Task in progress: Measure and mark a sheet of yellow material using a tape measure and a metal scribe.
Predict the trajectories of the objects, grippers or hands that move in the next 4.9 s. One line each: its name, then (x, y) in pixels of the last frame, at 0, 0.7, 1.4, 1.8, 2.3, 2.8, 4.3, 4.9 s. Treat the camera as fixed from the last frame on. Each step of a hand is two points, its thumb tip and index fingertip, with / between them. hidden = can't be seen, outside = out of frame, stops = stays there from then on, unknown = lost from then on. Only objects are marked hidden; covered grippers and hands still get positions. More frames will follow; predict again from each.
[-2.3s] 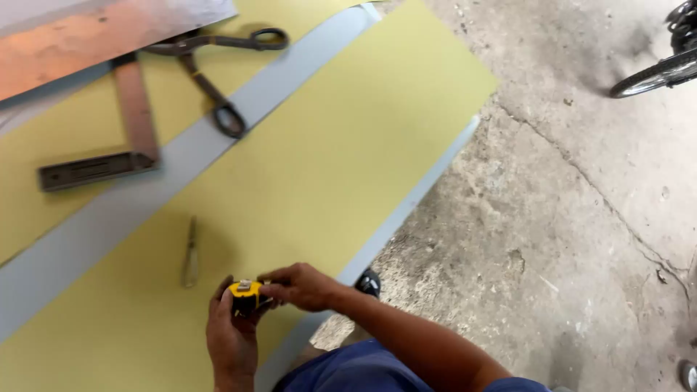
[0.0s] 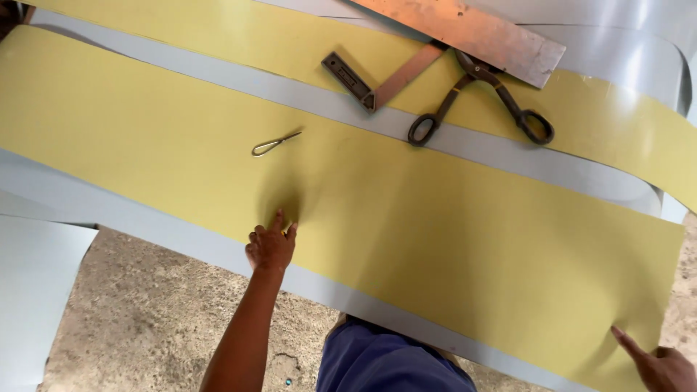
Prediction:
yellow and black tape measure: hidden (294, 188) (351, 143) (344, 138) (338, 137) (346, 126) (478, 379) outside
large black tin snips: (476, 85) (476, 85) outside outside outside outside outside hidden
long wide steel ruler: (463, 30) (463, 30) (463, 30) outside outside outside hidden hidden
small notched metal gauge: hidden hidden hidden (529, 37) (521, 39) (526, 32) (601, 249) (660, 237)
wide yellow sheet: (327, 207) (310, 155) (310, 155) (310, 155) (310, 155) (310, 155) (359, 200) (392, 195)
left hand: (294, 224)/(278, 209) (308, 185)/(292, 166) (369, 143)/(364, 122) (360, 137)/(357, 119) (354, 135)/(351, 118) (360, 122)/(357, 103) (511, 381)/(489, 369) (542, 346)/(554, 359)

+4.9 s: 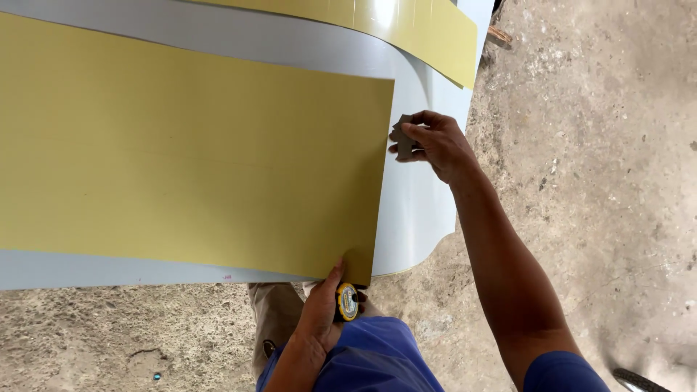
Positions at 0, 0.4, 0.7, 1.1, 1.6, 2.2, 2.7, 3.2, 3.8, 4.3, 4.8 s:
yellow and black tape measure: (346, 302) (353, 298) (358, 297) (363, 293) (362, 288) (359, 288) (360, 291) (359, 289) (354, 281) (356, 280) hidden
small notched metal gauge: (404, 138) (401, 82) (394, 78) (384, 94) (371, 84) (377, 205) (401, 138) (374, 77) (373, 145) (383, 296) (381, 161)
wide yellow sheet: (191, 158) (197, 159) (198, 160) (191, 163) (180, 171) (184, 188) (185, 183) (175, 175) (183, 174) (202, 153) (346, 132)
left hand: (337, 261)/(354, 268) (342, 254)/(356, 254) (346, 252)/(357, 249) (349, 249)/(362, 251) (343, 245)/(358, 244) (340, 248)/(348, 237) (343, 250)/(358, 248) (339, 248)/(355, 244) (335, 239)/(347, 234) (346, 240)/(360, 243) (349, 245)/(354, 257)
right hand: (408, 120)/(403, 118) (402, 84)/(400, 77) (396, 79)/(391, 74) (387, 88)/(384, 93) (374, 81)/(370, 87) (378, 206)/(372, 205) (396, 144)/(392, 144) (371, 79)/(368, 77) (374, 142)/(370, 148) (395, 291)/(386, 286) (378, 149)/(376, 147)

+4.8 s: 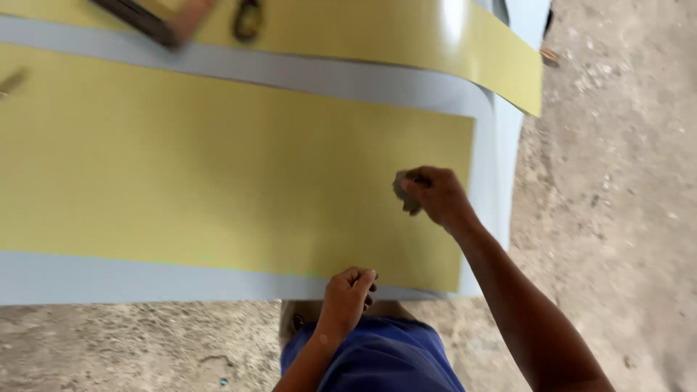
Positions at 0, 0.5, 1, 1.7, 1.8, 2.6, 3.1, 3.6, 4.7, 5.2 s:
yellow and black tape measure: hidden hidden hidden (433, 336) (425, 339) (398, 205) (402, 210) (390, 215) stops
metal scribe with loop handle: (9, 85) (9, 85) (197, 120) (471, 330) (482, 337) (611, 262) (545, 235) (534, 233) (516, 231) (518, 223)
small notched metal gauge: (405, 191) (433, 41) stops
left hand: (370, 271)/(374, 282) (201, 131)/(183, 112) (204, 100)/(206, 90) (448, 337)/(443, 294) (462, 357)/(464, 308) (387, 203)/(361, 188) (376, 202)/(347, 185) (358, 207)/(318, 190) (366, 215)/(315, 186) (370, 219)/(318, 192)
right hand: (405, 182)/(403, 179) (344, 188)/(345, 179) (348, 221)/(347, 215) (420, 319)/(407, 312) (420, 330)/(410, 321) (510, 242)/(506, 245) (464, 231)/(465, 225) (451, 233)/(447, 234) (442, 233)/(437, 229) (446, 230)/(440, 226)

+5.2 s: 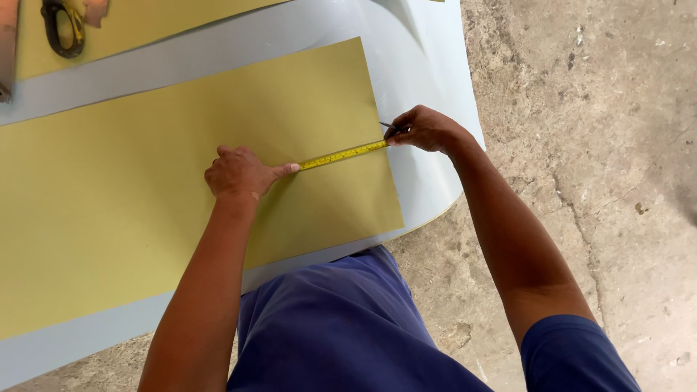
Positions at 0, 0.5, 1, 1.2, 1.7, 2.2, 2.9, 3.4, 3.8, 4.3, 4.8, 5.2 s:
metal scribe with loop handle: (396, 128) (390, 132) (397, 116) (396, 116) (394, 111) (394, 104) (372, 113) (369, 113) (364, 109) (366, 106) (375, 62) (404, 109)
left hand: (300, 172)/(245, 168) (299, 171)/(243, 165) (302, 172)/(248, 166) (303, 173)/(248, 169) (304, 172)/(251, 169) (303, 171)/(253, 170) (305, 171)/(258, 171) (308, 170)/(262, 170) (306, 169)/(262, 173) (309, 168)/(266, 170) (305, 167)/(258, 168) (311, 164)/(260, 166)
right hand: (389, 143)/(385, 141) (383, 132)/(374, 128) (374, 142)/(370, 148) (373, 139)/(373, 147) (372, 137)/(373, 140) (371, 132)/(371, 135) (347, 137)/(351, 145) (345, 140)/(349, 146) (344, 140)/(347, 144) (344, 137)/(349, 139) (351, 42)/(335, 38) (374, 109)/(371, 106)

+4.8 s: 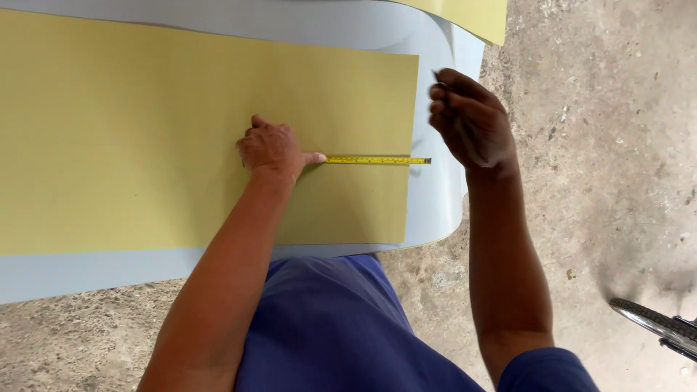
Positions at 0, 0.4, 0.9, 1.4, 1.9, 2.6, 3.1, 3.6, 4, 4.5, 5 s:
yellow and black tape measure: (351, 160) (356, 160) (357, 162) (358, 160) (353, 158) (351, 158) (352, 156) (356, 158) (340, 153) (308, 155) (312, 155)
metal scribe with loop handle: (457, 118) (440, 159) (429, 153) (431, 147) (393, 139) (379, 143) (379, 141) (387, 156) (389, 160) (419, 170) (400, 138)
left hand: (325, 163)/(274, 142) (332, 164)/(277, 140) (335, 166)/(279, 143) (338, 163)/(284, 143) (341, 161)/(291, 144) (343, 160)/(296, 144) (344, 160)/(298, 144) (344, 161)/(296, 143) (323, 158)/(278, 140) (231, 158)/(168, 143) (231, 157)/(168, 143)
right hand: (449, 92)/(434, 80) (419, 147)/(412, 142) (402, 159)/(402, 155) (405, 155)/(408, 149) (370, 149)/(375, 148) (356, 152)/(362, 151) (356, 151)/(362, 149) (368, 142)/(369, 138) (361, 150)/(380, 137) (388, 157)/(408, 146) (367, 145)/(369, 138)

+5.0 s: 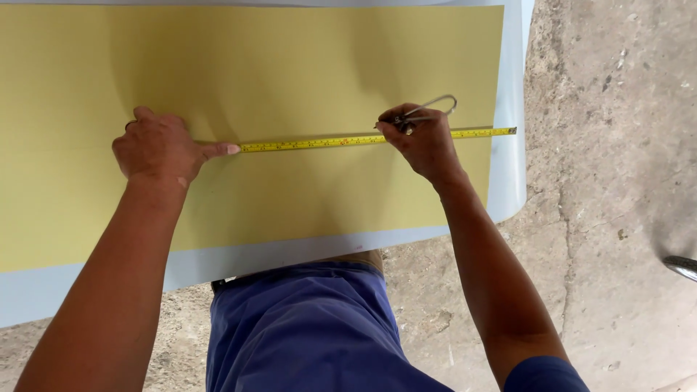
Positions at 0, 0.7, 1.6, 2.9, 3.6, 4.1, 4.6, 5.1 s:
yellow and black tape measure: (321, 143) (326, 141) (318, 144) (302, 144) (299, 145) (301, 145) (283, 146) (283, 146)
metal scribe with loop handle: (416, 113) (416, 113) (396, 118) (367, 115) (361, 117) (361, 113) (326, 116) (329, 116)
left hand: (238, 157)/(171, 150) (237, 160)/(168, 153) (241, 159)/(174, 152) (245, 156)/(183, 149) (249, 158)/(186, 150) (250, 157)/(189, 149) (250, 158)/(190, 146) (252, 158)/(194, 150)
right hand: (380, 125)/(381, 117) (384, 129)/(389, 128) (362, 135)/(367, 133) (332, 131)/(339, 130) (328, 134)/(332, 133) (328, 128)/(331, 127) (294, 136)/(299, 135) (299, 136)/(303, 135)

